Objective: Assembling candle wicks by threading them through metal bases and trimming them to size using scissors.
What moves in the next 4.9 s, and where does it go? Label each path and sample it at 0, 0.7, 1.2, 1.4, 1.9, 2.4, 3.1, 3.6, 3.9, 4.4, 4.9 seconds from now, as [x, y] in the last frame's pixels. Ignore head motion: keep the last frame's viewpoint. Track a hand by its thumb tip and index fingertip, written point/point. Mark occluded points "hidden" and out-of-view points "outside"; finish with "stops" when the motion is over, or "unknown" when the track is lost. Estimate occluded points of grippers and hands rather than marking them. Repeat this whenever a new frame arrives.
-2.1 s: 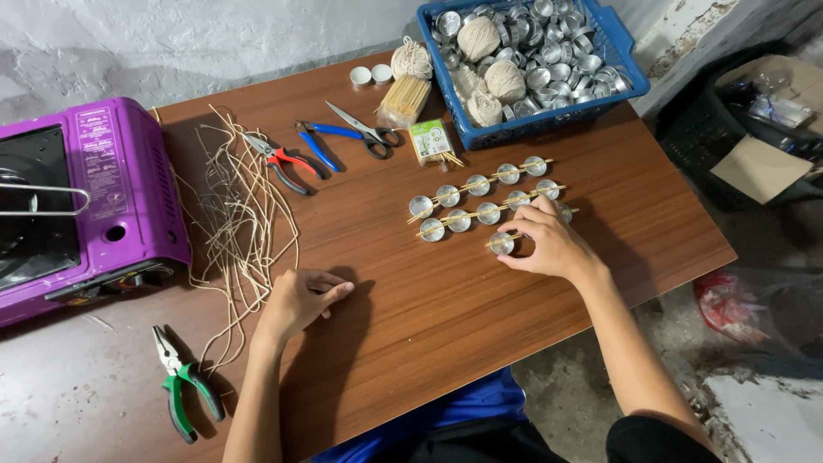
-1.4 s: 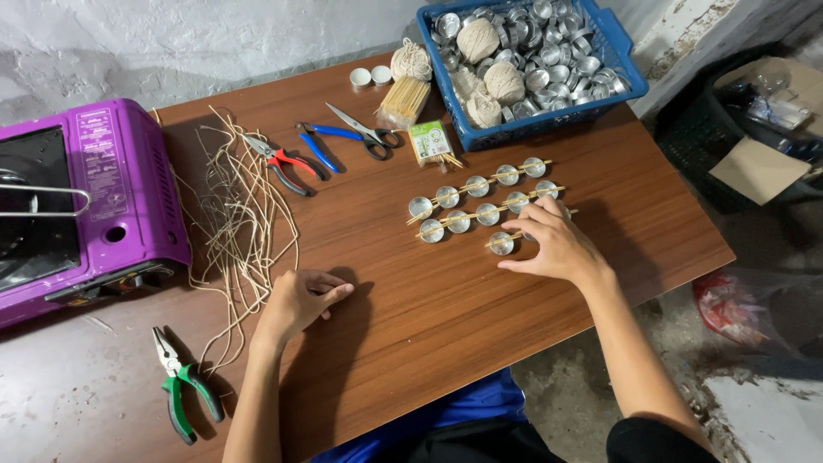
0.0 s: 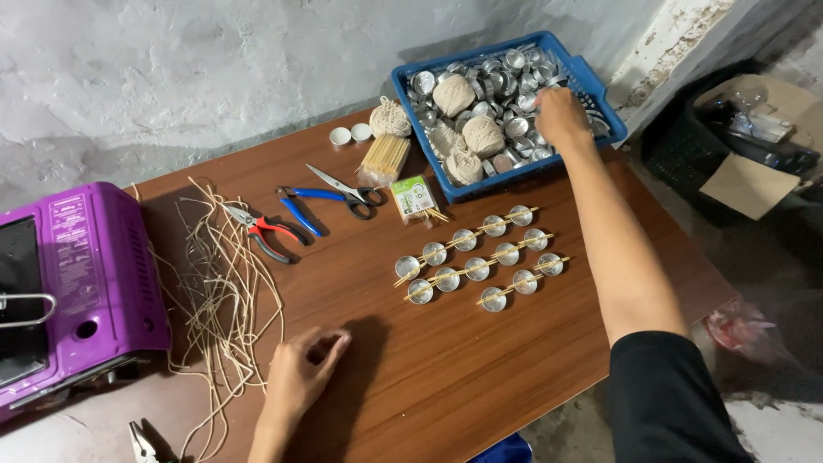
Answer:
empty aluminium tealight cup: hidden [553, 124] [537, 197] [479, 267] [364, 382] [356, 387] stops
short piece of wick: hidden hidden hidden hidden hidden hidden [269, 327] [292, 335] [285, 319] [270, 315] [276, 313]
left hand: [347, 342]/[349, 339] [482, 370]/[486, 364] [476, 374]/[481, 368] [428, 369]/[433, 363] [253, 334]/[240, 323] [256, 329]/[251, 329] [269, 333]/[273, 332] [303, 340]/[288, 335] [284, 321]/[285, 319] [271, 320]/[269, 316] [275, 317]/[274, 319]
right hand: [543, 120]/[536, 109] [548, 144]/[548, 111] [538, 218]/[533, 185] [484, 289]/[472, 260] [373, 405]/[357, 373] [360, 420]/[339, 362] [324, 304]/[320, 291] [302, 302]/[304, 274] [286, 321]/[281, 291] [309, 237]/[317, 194] [293, 232]/[317, 193]

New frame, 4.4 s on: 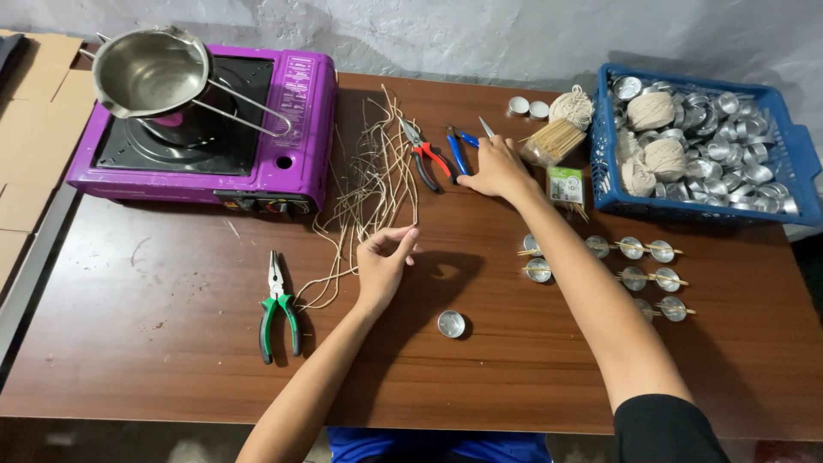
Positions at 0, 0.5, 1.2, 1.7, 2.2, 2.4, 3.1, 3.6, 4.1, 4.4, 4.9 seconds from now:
blue-handled cutters: [460, 145] [461, 147] [491, 271] [473, 277] [467, 276] [466, 277] [467, 277] [474, 267] [478, 265] [478, 265] [473, 271]
short piece of wick: [417, 228] [418, 229] [428, 231] [441, 239] [446, 240] [447, 241] [449, 241] [437, 238] [399, 223] [404, 229] [413, 240]
left hand: [418, 231]/[414, 228] [418, 232]/[413, 233] [426, 236]/[422, 238] [438, 243]/[433, 243] [442, 243]/[435, 245] [441, 242]/[435, 247] [444, 243]/[438, 248] [437, 237]/[430, 240] [402, 218]/[412, 230] [397, 228]/[393, 226] [411, 245]/[406, 235]
right hand: [460, 182]/[481, 149] [453, 171]/[485, 148] [487, 276]/[472, 273] [467, 288]/[453, 284] [461, 286]/[451, 290] [460, 285]/[449, 288] [460, 282]/[451, 291] [464, 276]/[468, 293] [472, 274]/[476, 287] [471, 277]/[480, 281] [467, 284]/[475, 294]

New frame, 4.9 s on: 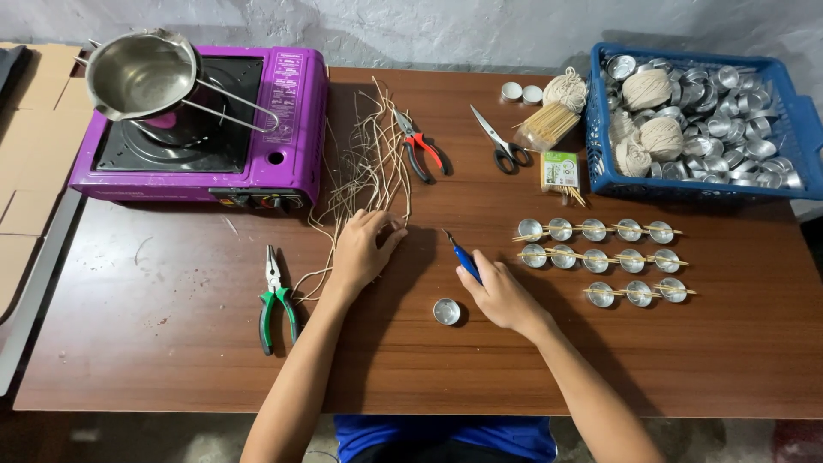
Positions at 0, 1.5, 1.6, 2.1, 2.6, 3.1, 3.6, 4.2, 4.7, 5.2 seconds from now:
blue-handled cutters: [464, 258] [465, 276] [464, 276] [490, 242] [466, 130] [453, 131] stops
short piece of wick: [405, 230] [436, 263] [437, 262] [411, 234] [408, 232] [409, 232] [411, 234] stops
pair of wooden toothpicks: hidden hidden hidden hidden hidden hidden hidden hidden [542, 224] [465, 266]
left hand: [403, 236]/[398, 226] [434, 269]/[437, 260] [432, 266]/[434, 260] [411, 239]/[409, 231] [404, 237]/[403, 227] [404, 236]/[402, 227] [408, 238]/[406, 230] [409, 240]/[406, 231] [413, 237]/[410, 226] [416, 239]/[413, 229]
right hand: [460, 272]/[470, 282] [457, 285]/[468, 299] [458, 285]/[469, 298] [486, 245]/[474, 236] [484, 128]/[482, 124] [466, 133]/[471, 130] [547, 167]/[553, 170] [580, 209]/[592, 208] [563, 246]/[560, 252] [475, 279]/[481, 273]

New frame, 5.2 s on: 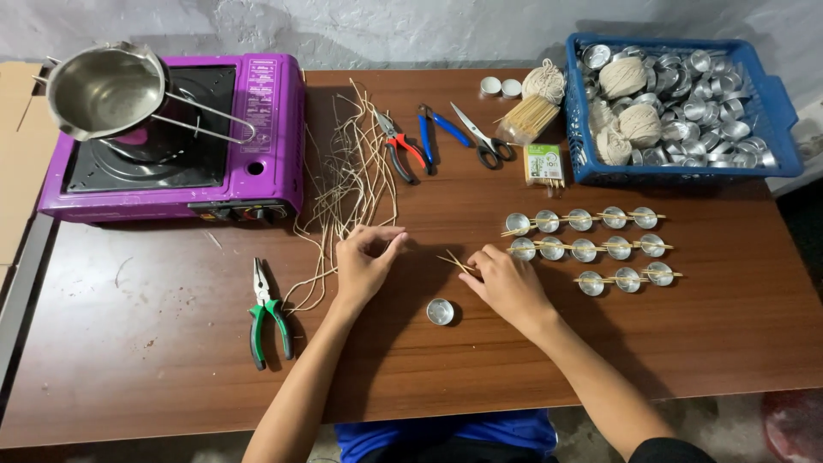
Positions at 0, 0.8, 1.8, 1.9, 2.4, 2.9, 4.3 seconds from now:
short piece of wick: [406, 234] [433, 248] [442, 254] stops
left hand: [405, 238]/[402, 229] [435, 251]/[433, 244] [446, 258]/[438, 253] [446, 256]/[439, 251] stops
right hand: [467, 275]/[473, 268] [455, 272]/[457, 272] [453, 267]/[448, 256] [456, 265]/[452, 255] [458, 264]/[451, 246] [457, 264]/[449, 249] [457, 261]/[440, 251]

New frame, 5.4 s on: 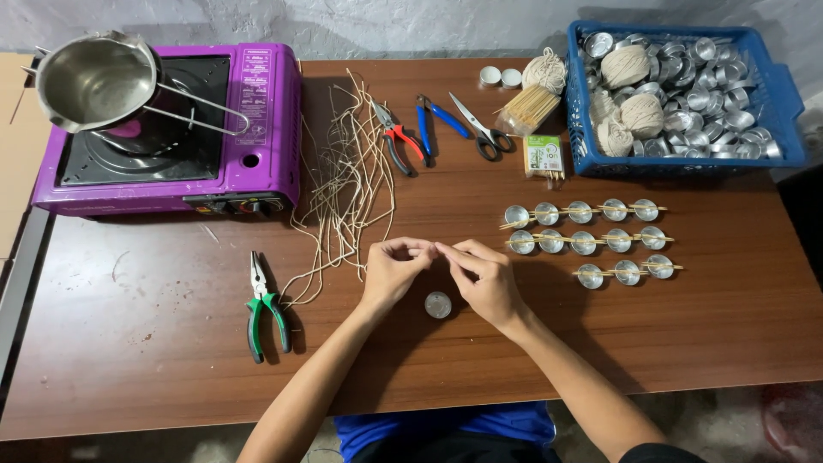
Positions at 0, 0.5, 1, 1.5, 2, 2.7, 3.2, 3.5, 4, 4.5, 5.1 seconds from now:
short piece of wick: [435, 248] [436, 246] [434, 242] [437, 245] [438, 248] [431, 261] [444, 250] [437, 258] [437, 266] [440, 253] [440, 251]
pair of wooden toothpicks: [441, 248] [442, 248] [440, 241] [442, 240] [448, 248] [437, 262] [453, 252] [443, 261] [441, 268] [444, 255] [444, 252]
left hand: [437, 249]/[434, 246] [437, 246]/[438, 244] [441, 243]/[443, 244] [441, 251]/[437, 247] [432, 251]/[430, 245] [436, 254]/[440, 262] [440, 251]/[447, 246] [441, 262]/[438, 253] [442, 269]/[437, 261] [441, 257]/[438, 251] [439, 254]/[438, 252]
right hand: [451, 256]/[434, 246] [452, 254]/[438, 242] [450, 247]/[437, 238] [458, 244]/[441, 237] [462, 250]/[443, 245] [447, 260]/[436, 259] [457, 253]/[448, 243] [451, 266]/[440, 253] [446, 273]/[436, 261] [450, 258]/[440, 249] [449, 255]/[438, 246]

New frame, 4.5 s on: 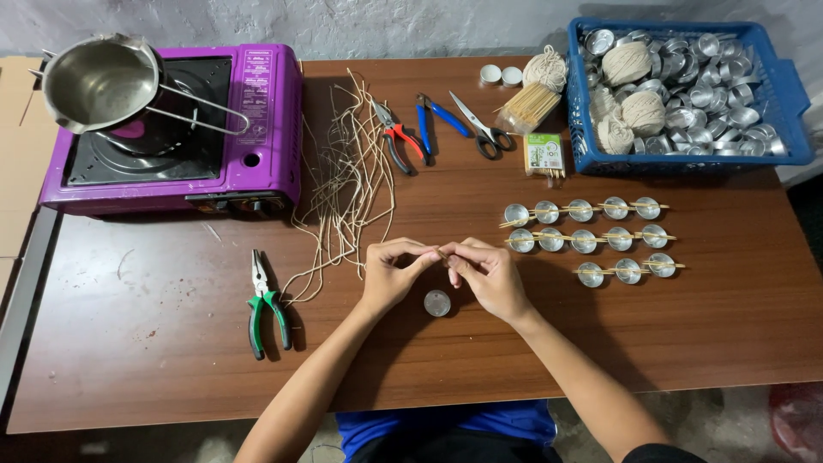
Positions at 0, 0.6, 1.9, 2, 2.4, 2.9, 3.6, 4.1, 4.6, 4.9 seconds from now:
short piece of wick: [440, 252] [439, 250] [438, 249] [438, 249] [441, 247] [439, 248] [437, 248] [441, 251] [452, 252] [417, 225]
pair of wooden toothpicks: [444, 253] [443, 251] [443, 250] [443, 250] [445, 248] [443, 250] [437, 244] [441, 250] [453, 249] [418, 221]
left hand: [441, 256]/[438, 250] [439, 253]/[438, 251] [435, 253]/[435, 249] [436, 253]/[436, 248] [442, 250]/[444, 245] [437, 249]/[437, 246] [443, 249]/[434, 229] [446, 258]/[423, 235] [451, 260]/[450, 255] [421, 236]/[418, 231]
right hand: [449, 257]/[440, 248] [448, 253]/[437, 245] [445, 255]/[441, 247] [446, 256]/[441, 246] [451, 253]/[445, 244] [447, 256]/[442, 246] [440, 259]/[443, 238] [445, 254]/[441, 249] [458, 243]/[454, 245] [456, 211]/[452, 200]

